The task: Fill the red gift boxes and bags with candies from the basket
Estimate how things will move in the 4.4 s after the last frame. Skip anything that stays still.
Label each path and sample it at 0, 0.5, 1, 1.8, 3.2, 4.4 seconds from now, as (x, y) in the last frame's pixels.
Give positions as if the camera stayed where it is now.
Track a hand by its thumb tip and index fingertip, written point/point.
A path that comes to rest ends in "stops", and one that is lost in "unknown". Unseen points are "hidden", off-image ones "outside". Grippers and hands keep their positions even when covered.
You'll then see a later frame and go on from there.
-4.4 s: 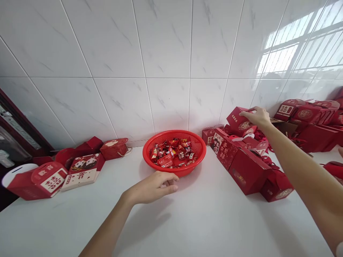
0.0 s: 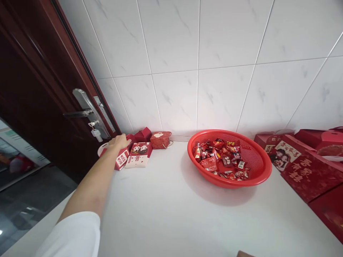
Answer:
red gift box with rounded flaps and white interior: hidden hidden (168, 170) (182, 189) (227, 228) (229, 221)

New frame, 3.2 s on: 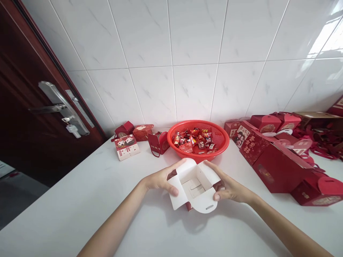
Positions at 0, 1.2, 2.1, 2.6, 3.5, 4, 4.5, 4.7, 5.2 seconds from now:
handful of candies with a white and red packet: hidden hidden (201, 133) (202, 135) (211, 132) (213, 133) (207, 129) (209, 127) (212, 127)
left hand: (180, 195)/(187, 157) (185, 135)/(185, 135) (199, 134)/(199, 131) (193, 131)/(193, 124) (204, 135)/(207, 132) (194, 129)/(194, 132) (199, 129)/(206, 126) (198, 131)/(204, 125) (196, 132)/(197, 134)
right hand: (215, 197)/(203, 161) (206, 122)/(206, 125) (203, 128)/(204, 129) (207, 132)/(205, 130) (211, 125)/(216, 127) (211, 127)/(214, 127) (208, 126)/(209, 126) (210, 124)/(212, 126) (213, 121)/(216, 127)

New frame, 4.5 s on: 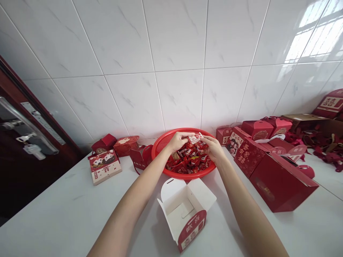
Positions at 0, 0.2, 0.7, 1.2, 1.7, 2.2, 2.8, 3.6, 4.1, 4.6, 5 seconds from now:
red gift box with rounded flaps and white interior: (185, 213) (185, 213) (185, 213) (185, 213) (187, 218) (186, 221) (186, 224) (188, 223) (188, 224) (188, 224) (188, 229)
handful of candies with a white and red packet: (198, 140) (200, 137) (202, 138) (195, 150) (189, 187) (183, 207) (180, 181) (183, 183) (180, 227) (184, 231) (184, 231)
left hand: (189, 140)/(196, 137) (188, 142)/(194, 135) (187, 143)/(187, 145) (180, 150)/(181, 144) (172, 202)/(173, 188) unknown
right hand: (198, 137)/(200, 137) (200, 136)/(203, 137) (203, 132)/(207, 138) (193, 144)/(200, 144) (185, 183)/(187, 181) (184, 206)/(183, 209) (165, 182)/(178, 179) (180, 194)/(178, 190) (179, 217)/(170, 213) unknown

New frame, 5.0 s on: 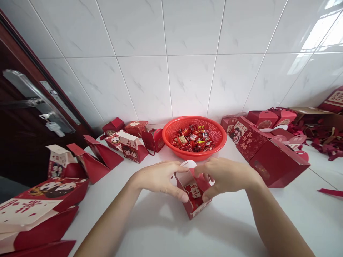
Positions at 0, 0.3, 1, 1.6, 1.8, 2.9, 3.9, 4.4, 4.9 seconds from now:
red gift box with rounded flaps and white interior: (195, 193) (194, 192) (197, 194) (198, 190) (199, 189) (228, 180) (336, 142) (311, 157) (309, 156)
left hand: (189, 203)/(196, 178) (192, 187)/(194, 172) (196, 176)/(183, 185) unknown
right hand: (202, 197)/(201, 186) (198, 206)/(204, 191) (201, 187)/(211, 180) (201, 186)/(208, 178) (198, 191)/(206, 181) (229, 180)/(224, 155) (331, 129)/outside (292, 144)/(302, 147) (304, 116)/(303, 107)

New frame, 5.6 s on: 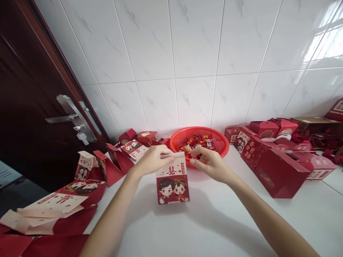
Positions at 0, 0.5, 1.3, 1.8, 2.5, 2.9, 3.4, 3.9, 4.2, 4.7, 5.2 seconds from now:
red and cream gift bag with cartoon couple: (173, 181) (191, 190) (198, 196) stops
handful of red and dark wrapped candies: hidden hidden hidden (209, 142) (205, 141) (203, 137) (204, 137) (207, 137) (209, 136) (215, 137) (211, 136)
left hand: (176, 157)/(174, 161) (196, 170)/(194, 170) (198, 149)/(201, 150) (195, 154)/(200, 143) (199, 156)/(198, 154) (203, 138)/(201, 142) (203, 139)/(202, 135) (205, 135)/(203, 134) (203, 135)/(206, 135) (201, 159)/(202, 155) (210, 137)/(205, 137)
right hand: (190, 160)/(191, 159) (196, 173)/(209, 177) (205, 138)/(206, 139) (207, 144)/(208, 143) (206, 140)/(207, 139) (203, 137)/(204, 138) (204, 137)/(205, 137) (204, 136)/(207, 138) (207, 134)/(209, 136) (211, 132)/(212, 134) (207, 134)/(210, 136)

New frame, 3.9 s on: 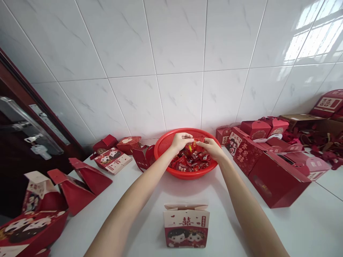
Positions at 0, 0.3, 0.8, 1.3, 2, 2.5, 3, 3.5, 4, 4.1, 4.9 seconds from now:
red and cream gift bag with cartoon couple: (186, 227) (186, 227) (186, 227) (186, 227) (186, 227) (186, 227) (186, 227) (186, 227) (186, 227) (186, 227) (189, 208)
handful of red and dark wrapped candies: (196, 143) (199, 141) (206, 142) (200, 141) (207, 139) (207, 140) (206, 140) (202, 137) (216, 148) (217, 153) (202, 166)
left hand: (194, 140)/(192, 139) (192, 140)/(196, 139) (191, 167)/(193, 162) (200, 142)/(195, 142) (191, 172)/(196, 169) (191, 154)/(193, 152) (196, 147)/(185, 150) (198, 148)/(183, 151) (178, 203)/(178, 198) (177, 210)/(181, 209) (185, 201)/(187, 181)
right hand: (193, 143)/(197, 144) (196, 140)/(199, 141) (201, 137)/(203, 138) (196, 139)/(200, 141) (200, 135)/(208, 139) (199, 136)/(206, 140) (199, 135)/(201, 137) (197, 134)/(198, 135) (206, 148)/(214, 148) (208, 152)/(215, 150) (194, 172)/(192, 165)

